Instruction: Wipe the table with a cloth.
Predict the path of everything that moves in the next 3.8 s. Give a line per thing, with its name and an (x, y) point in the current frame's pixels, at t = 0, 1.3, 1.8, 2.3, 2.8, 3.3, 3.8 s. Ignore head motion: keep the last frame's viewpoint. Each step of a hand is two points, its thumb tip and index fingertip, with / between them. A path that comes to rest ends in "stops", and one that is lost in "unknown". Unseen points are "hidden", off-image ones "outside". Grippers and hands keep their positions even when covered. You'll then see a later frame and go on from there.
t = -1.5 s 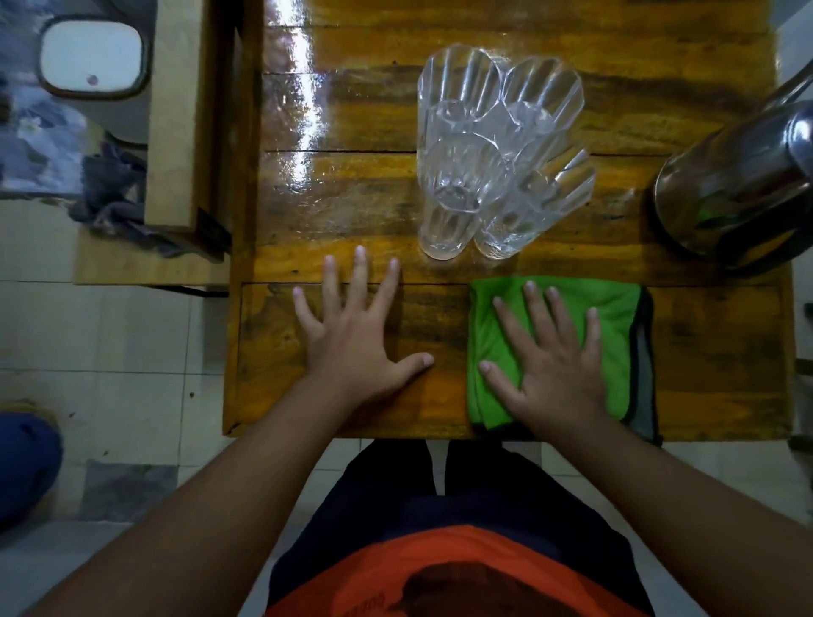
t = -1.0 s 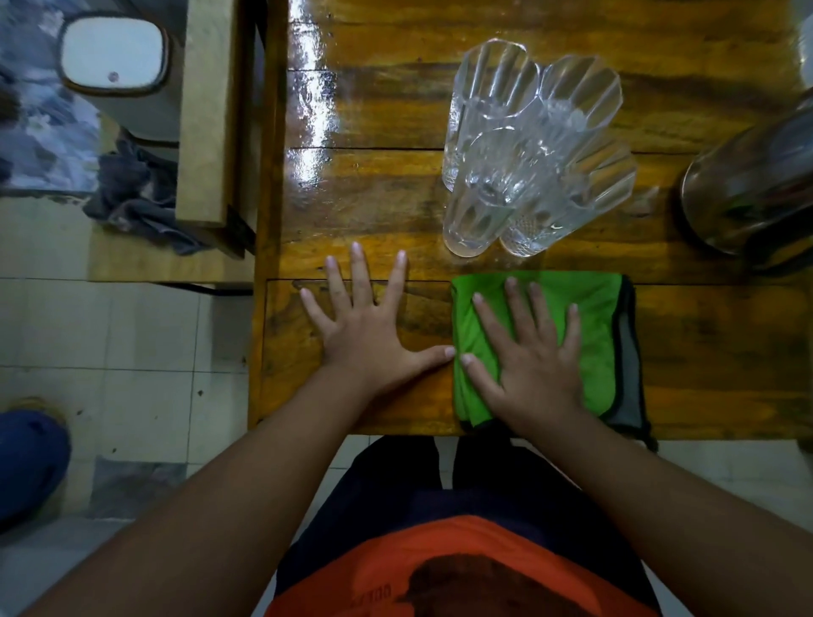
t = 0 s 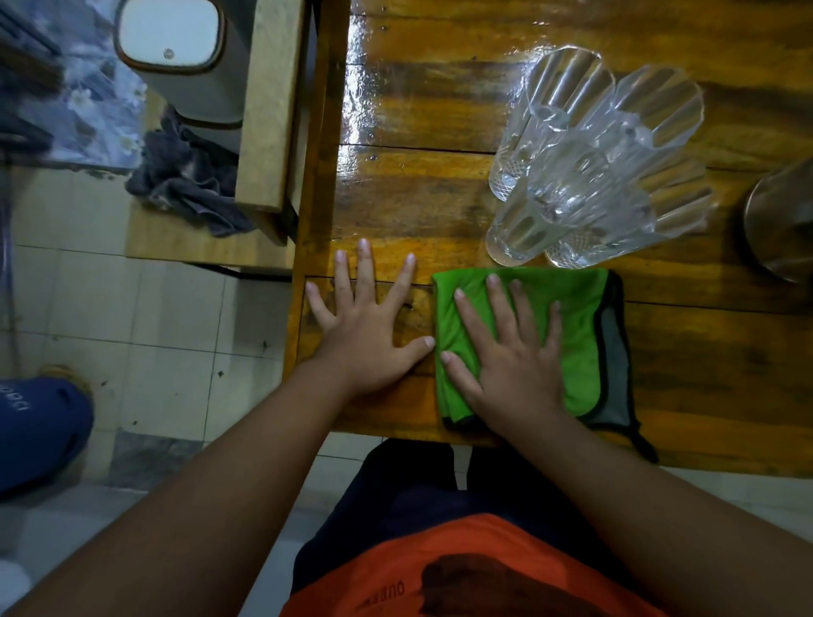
green cloth with dark trim: (531, 350) (574, 366) (608, 362) (655, 352) (692, 307) (707, 371) (752, 400)
stainless steel kettle: (784, 223) (784, 223) (784, 223) (784, 223) outside outside outside
left hand: (439, 338)/(411, 253) (474, 331)/(433, 249) (489, 327)/(449, 260) (525, 326)/(492, 260) (558, 337)/(518, 277) (553, 339)/(520, 280) (649, 364)/(646, 307)
right hand: (450, 352)/(467, 293) (500, 371)/(516, 306) (540, 368)/(555, 305) (584, 357)/(602, 294) (628, 305)/(655, 244) (641, 364)/(664, 303) (679, 402)/(702, 340)

